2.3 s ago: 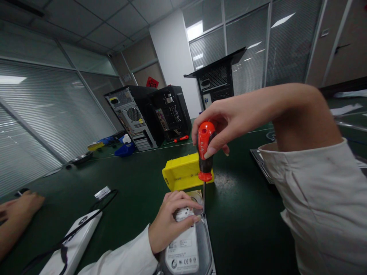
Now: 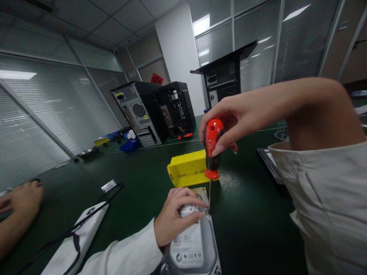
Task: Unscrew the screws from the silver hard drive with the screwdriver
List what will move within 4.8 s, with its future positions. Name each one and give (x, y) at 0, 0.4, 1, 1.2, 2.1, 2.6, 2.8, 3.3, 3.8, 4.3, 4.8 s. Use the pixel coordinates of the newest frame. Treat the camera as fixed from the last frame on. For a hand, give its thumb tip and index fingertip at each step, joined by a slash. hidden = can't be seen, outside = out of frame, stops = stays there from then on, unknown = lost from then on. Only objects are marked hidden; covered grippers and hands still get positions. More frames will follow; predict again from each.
left hand: (205, 215)/(207, 208) (204, 216)/(208, 208) (204, 215)/(208, 209) (204, 214)/(208, 209) (204, 214)/(208, 209) (205, 216)/(208, 209) (209, 219)/(208, 211) (211, 216)/(208, 213) (212, 215)/(209, 211) (218, 213)/(213, 211) (213, 214)/(212, 210)

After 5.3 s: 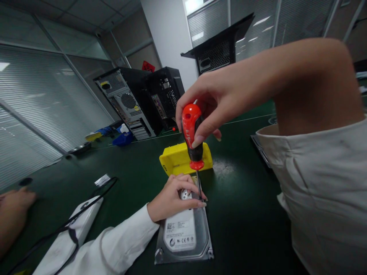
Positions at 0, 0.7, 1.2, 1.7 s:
left hand: (205, 206)/(204, 199) (196, 205)/(201, 199) stops

